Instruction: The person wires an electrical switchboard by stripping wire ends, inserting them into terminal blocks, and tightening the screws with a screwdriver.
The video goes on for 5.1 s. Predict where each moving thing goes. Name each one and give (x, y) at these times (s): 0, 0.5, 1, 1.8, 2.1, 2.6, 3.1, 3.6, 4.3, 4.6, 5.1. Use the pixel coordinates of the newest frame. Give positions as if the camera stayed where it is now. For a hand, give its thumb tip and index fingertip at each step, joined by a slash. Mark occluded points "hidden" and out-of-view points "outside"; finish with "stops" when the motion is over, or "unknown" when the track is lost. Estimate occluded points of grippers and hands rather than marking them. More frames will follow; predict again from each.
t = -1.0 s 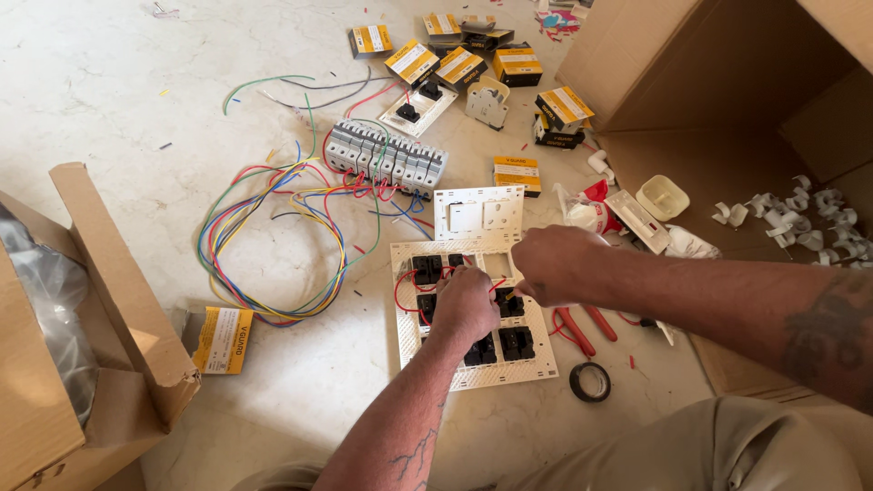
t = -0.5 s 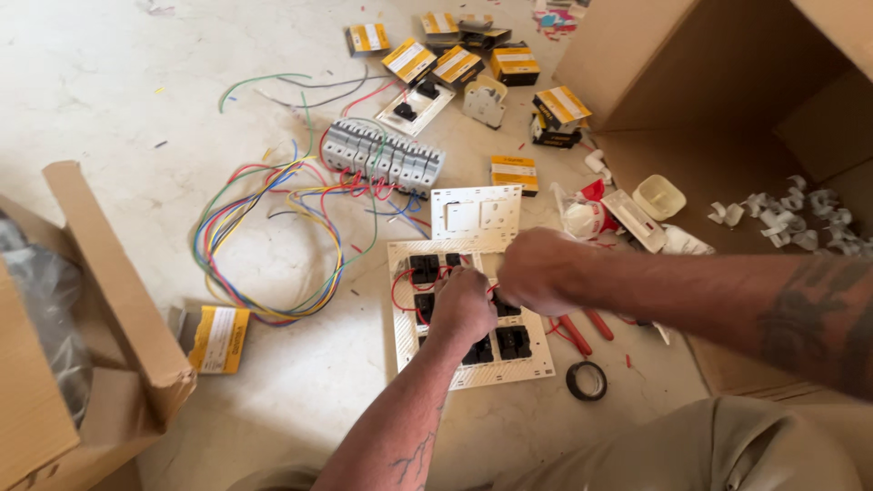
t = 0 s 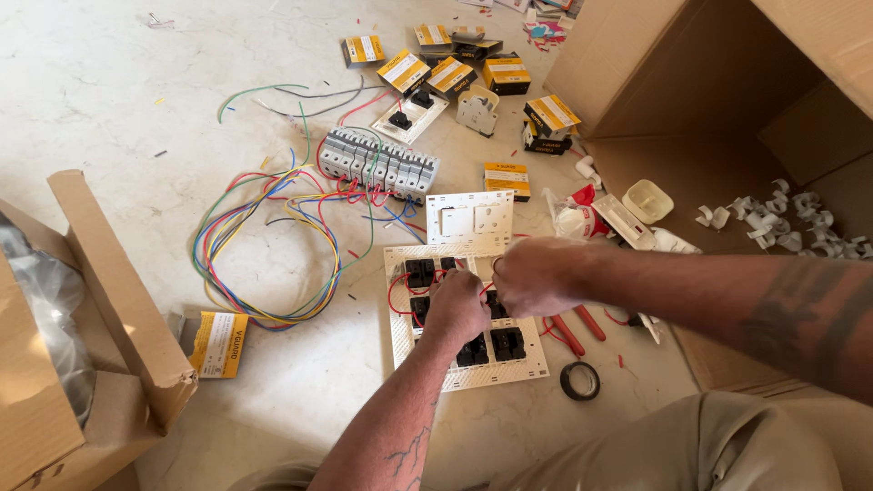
yellow screwdriver: (503, 295) (502, 296) (496, 297) hidden hidden hidden (501, 292) (499, 296) (514, 275) (521, 265) (519, 310)
red-handled pliers: (567, 323) (567, 323) (567, 323) (567, 323) (567, 323) (567, 323) (567, 323) (567, 323) (567, 323) (567, 323) (539, 280)
left hand: (480, 308)/(477, 309) (481, 308)/(475, 305) (481, 309)/(478, 306) (477, 309)/(476, 309) (478, 307)/(474, 306) (475, 305)/(473, 305) (474, 309)/(472, 311) (475, 310)/(473, 312) (475, 303)/(473, 306) (473, 304)/(471, 305) (457, 304)/(459, 302)
right hand: (530, 293)/(533, 293) (528, 291)/(528, 282) (538, 294)/(537, 292) (531, 287)/(531, 288) (530, 299)/(535, 302) (512, 288)/(516, 276) (502, 287)/(512, 263) (518, 298)/(519, 282) (511, 295)/(507, 276) (529, 275)/(548, 277) (515, 317)/(526, 313)

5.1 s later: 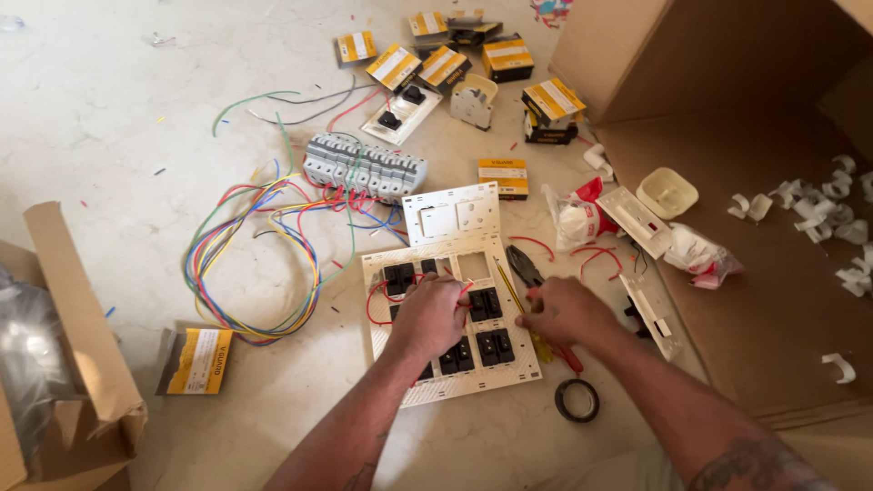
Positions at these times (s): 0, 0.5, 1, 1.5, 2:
short red wire piece: (545, 341) (545, 341) (545, 334) (552, 320) (465, 351)
left hand: (458, 308)/(460, 306) (461, 315)/(457, 313) (464, 316)/(460, 313) (467, 257)/(443, 269) (461, 304)/(462, 313)
right hand: (524, 320)/(537, 315) (542, 313)/(567, 310) (566, 360)/(578, 350) (531, 314)/(548, 318) (483, 302)/(482, 286)

